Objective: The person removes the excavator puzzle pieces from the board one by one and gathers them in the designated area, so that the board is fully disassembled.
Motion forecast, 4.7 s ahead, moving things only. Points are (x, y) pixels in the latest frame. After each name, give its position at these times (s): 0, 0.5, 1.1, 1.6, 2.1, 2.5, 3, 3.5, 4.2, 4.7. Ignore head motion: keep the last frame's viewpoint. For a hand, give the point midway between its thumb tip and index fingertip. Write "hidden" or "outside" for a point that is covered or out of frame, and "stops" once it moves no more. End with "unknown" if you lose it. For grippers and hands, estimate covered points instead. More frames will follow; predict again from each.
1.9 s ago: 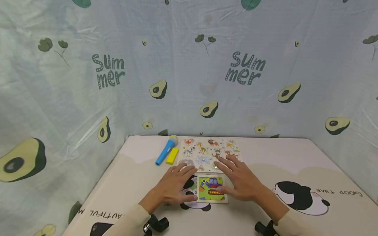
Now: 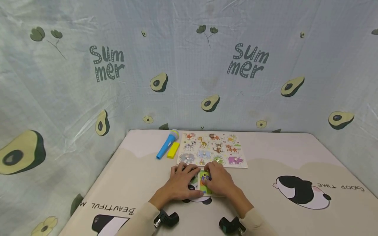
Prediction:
green corner puzzle piece with excavator arm: (203, 174) (203, 174) (203, 173) (205, 172) (219, 170) (228, 173) (235, 173) (233, 174) (232, 174) hidden
right hand: (201, 176) (200, 175) (202, 174) (204, 171) (218, 167) (227, 169) (233, 171) (232, 170) (230, 171) (221, 168)

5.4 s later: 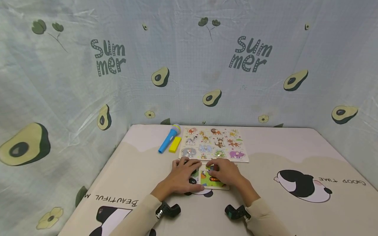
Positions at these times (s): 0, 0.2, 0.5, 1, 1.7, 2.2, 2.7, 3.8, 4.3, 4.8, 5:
puzzle piece with purple cab window: (212, 168) (212, 168) (213, 168) (213, 167) (221, 165) (234, 165) (242, 167) stops
right hand: (205, 170) (205, 170) (205, 170) (205, 167) (220, 161) (234, 161) (242, 164) (241, 165) (241, 165) (234, 161) (228, 163)

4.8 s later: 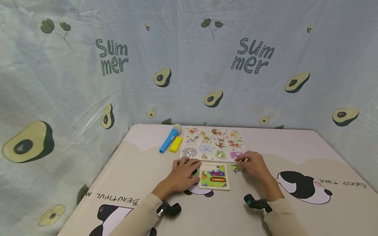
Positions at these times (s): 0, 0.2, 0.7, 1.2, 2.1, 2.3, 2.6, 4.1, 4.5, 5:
green corner puzzle piece with cab rear: (221, 168) (221, 168) (221, 168) (221, 168) (222, 167) (222, 167) (224, 165) (255, 167) stops
right hand: (234, 162) (229, 163) (220, 166) (215, 171) (215, 171) (215, 170) (217, 166) (250, 161) (253, 165) (253, 166)

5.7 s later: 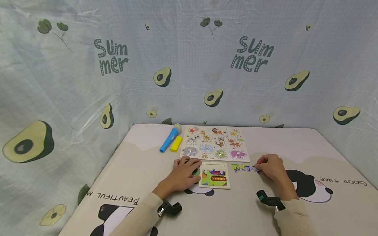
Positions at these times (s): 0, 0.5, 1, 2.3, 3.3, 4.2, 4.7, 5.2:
green edge puzzle piece with orange bucket: (206, 175) (206, 175) (206, 175) (206, 175) (205, 174) (230, 171) (236, 176) (237, 175)
right hand: (254, 166) (250, 157) (232, 157) (206, 175) (206, 172) (229, 169) (237, 173) (238, 175)

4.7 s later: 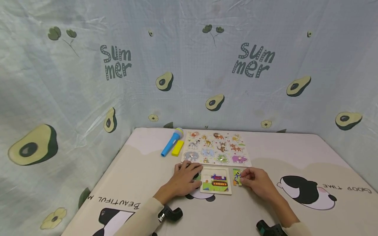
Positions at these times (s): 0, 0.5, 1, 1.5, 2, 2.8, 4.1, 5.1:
puzzle piece with purple body and orange track: (216, 180) (216, 180) (216, 180) (216, 180) (216, 180) (216, 180) (216, 177) (241, 177)
right hand: (238, 178) (239, 180) (240, 179) (243, 172) (230, 172) (211, 181) (213, 175) (240, 173)

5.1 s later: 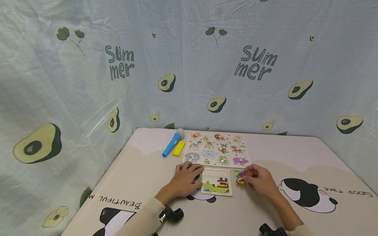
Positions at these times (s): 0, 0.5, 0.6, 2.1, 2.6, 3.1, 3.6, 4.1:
puzzle piece with purple body and orange track: (242, 179) (250, 181) (251, 182) (251, 184) (250, 184) hidden hidden hidden
right hand: (241, 175) (249, 178) (249, 178) (248, 182) (249, 182) (235, 177) (218, 182) (218, 183)

